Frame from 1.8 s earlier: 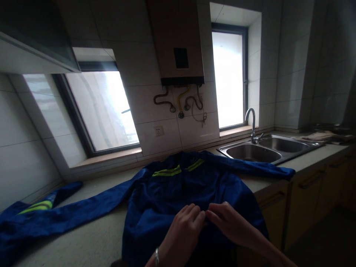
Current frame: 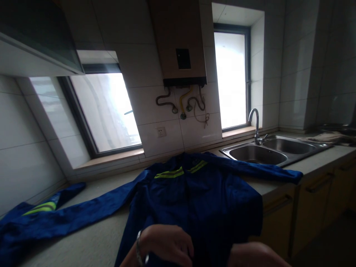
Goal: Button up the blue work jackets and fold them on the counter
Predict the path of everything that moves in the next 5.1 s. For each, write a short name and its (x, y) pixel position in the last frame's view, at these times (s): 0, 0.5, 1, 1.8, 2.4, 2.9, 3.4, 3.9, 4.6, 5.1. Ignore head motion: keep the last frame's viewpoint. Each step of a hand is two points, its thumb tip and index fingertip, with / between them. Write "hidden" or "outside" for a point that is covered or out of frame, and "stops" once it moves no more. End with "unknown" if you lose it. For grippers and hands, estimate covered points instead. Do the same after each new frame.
left hand: (187, 266)/(192, 261) (173, 195)/(170, 187) (173, 196)/(170, 188) (173, 197)/(169, 188) (173, 198)/(170, 190) (171, 198)/(170, 189) (205, 189)/(206, 181) (209, 185)/(212, 187) (207, 187)/(212, 185) (209, 184)/(212, 184)
right hand: outside (174, 183)/(170, 183) (167, 184)/(166, 184) (167, 179)/(167, 182) (164, 173)/(166, 171) (181, 170)/(177, 170) (208, 172)/(202, 170) (206, 166)/(206, 168) (203, 162)/(205, 164) (195, 161)/(195, 162)

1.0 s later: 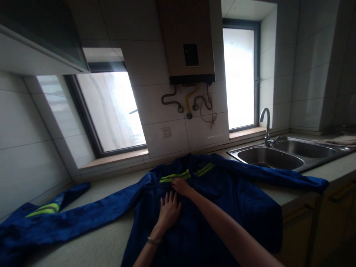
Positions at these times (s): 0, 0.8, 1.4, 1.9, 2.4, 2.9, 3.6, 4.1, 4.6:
left hand: (180, 203)/(176, 193) (180, 203)/(176, 193) (180, 205)/(176, 195) (178, 205)/(176, 194) (216, 196)/(217, 187) (219, 191)/(223, 193) (217, 194)/(222, 191) (220, 190)/(223, 191) (224, 193)/(224, 190)
right hand: (173, 188)/(172, 188) (172, 183)/(172, 185) (170, 176)/(172, 174) (188, 174)/(184, 173) (217, 176)/(211, 174) (214, 169)/(214, 172) (211, 165)/(213, 167) (202, 164)/(202, 165) (193, 159)/(194, 157)

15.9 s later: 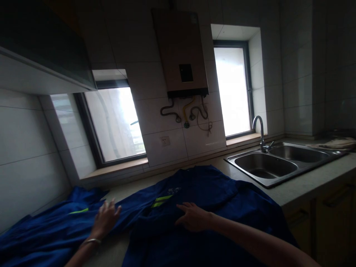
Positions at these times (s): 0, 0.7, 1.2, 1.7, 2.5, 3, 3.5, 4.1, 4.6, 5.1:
blue work jacket with chest logo: (200, 219) (200, 218) (201, 218) (201, 218) (200, 218) (199, 213) (197, 210) stops
left hand: (117, 207)/(112, 199) (148, 213)/(146, 204) (148, 213)/(146, 204) (148, 213)/(146, 205) (147, 213)/(146, 205) (186, 193)/(188, 191) (192, 188)/(194, 188) stops
right hand: (184, 226)/(175, 224) (247, 166)/(242, 161) unknown

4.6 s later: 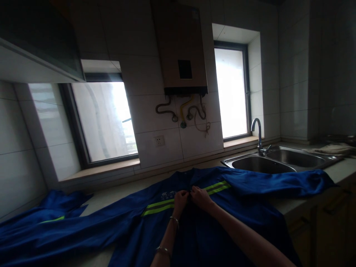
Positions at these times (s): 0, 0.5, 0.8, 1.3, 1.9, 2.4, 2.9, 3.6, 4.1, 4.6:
blue work jacket with chest logo: (192, 221) (193, 220) (192, 218) (192, 215) (192, 214) (193, 221) (197, 227) stops
left hand: (188, 193)/(190, 193) (188, 193)/(190, 194) (188, 194)/(189, 198) (187, 192)/(189, 196) (189, 189)/(192, 191) (189, 196)/(191, 197) (187, 204)/(191, 204) (195, 206)/(193, 214) (194, 203)/(192, 212) (195, 203)/(193, 212)
right hand: (193, 196)/(192, 196) (193, 196)/(192, 196) (193, 196)/(193, 198) (192, 195)/(191, 196) (193, 190)/(191, 189) (200, 191)/(194, 190) (201, 222)/(196, 217) (201, 216)/(199, 217) (201, 215)/(199, 216) (200, 211)/(200, 217)

